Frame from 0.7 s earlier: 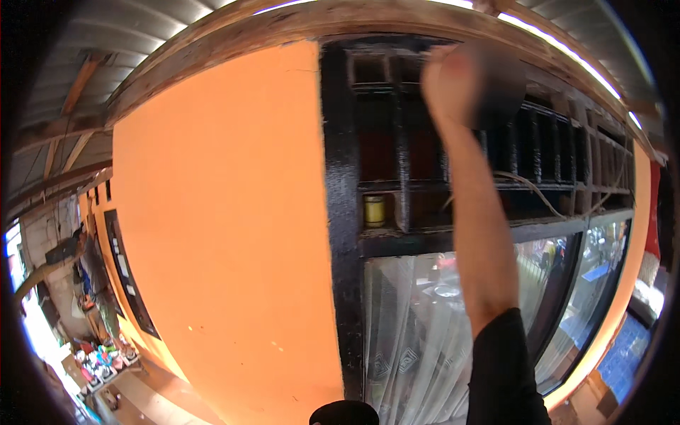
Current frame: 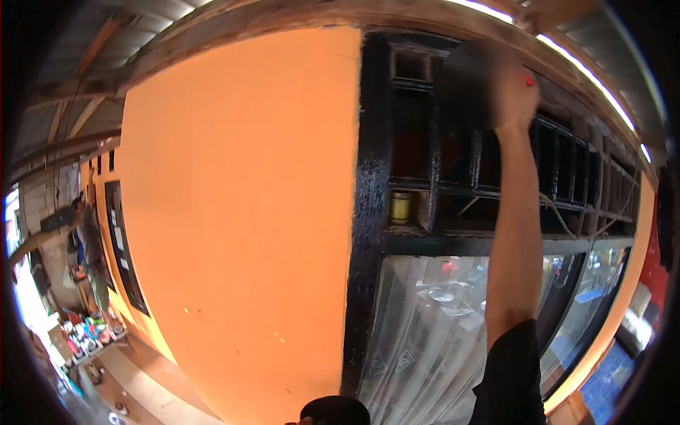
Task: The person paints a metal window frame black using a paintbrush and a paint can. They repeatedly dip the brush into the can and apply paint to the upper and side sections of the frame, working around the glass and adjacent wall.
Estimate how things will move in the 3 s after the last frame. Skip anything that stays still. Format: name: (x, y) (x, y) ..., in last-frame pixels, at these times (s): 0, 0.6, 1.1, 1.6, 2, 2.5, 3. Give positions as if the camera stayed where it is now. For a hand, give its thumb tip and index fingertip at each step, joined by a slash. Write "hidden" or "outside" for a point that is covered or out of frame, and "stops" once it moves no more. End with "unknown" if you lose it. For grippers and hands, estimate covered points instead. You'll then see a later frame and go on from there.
paintbrush with red-tipped handle: (525, 80) (512, 60) (466, 32) (423, 1) (488, 32) (432, 3) (423, 22)
can of black paint: (335, 412) (353, 418) outside outside outside outside outside
left hand: (308, 420)/outside (325, 419)/outside (336, 424)/outside outside outside outside outside
right hand: (499, 65)/(493, 63) (491, 51)/(491, 54) (439, 34)/(442, 27) (412, 12)/(416, 4) (469, 38)/(476, 33) (412, 10)/(412, 4) (408, 30)/(410, 25)

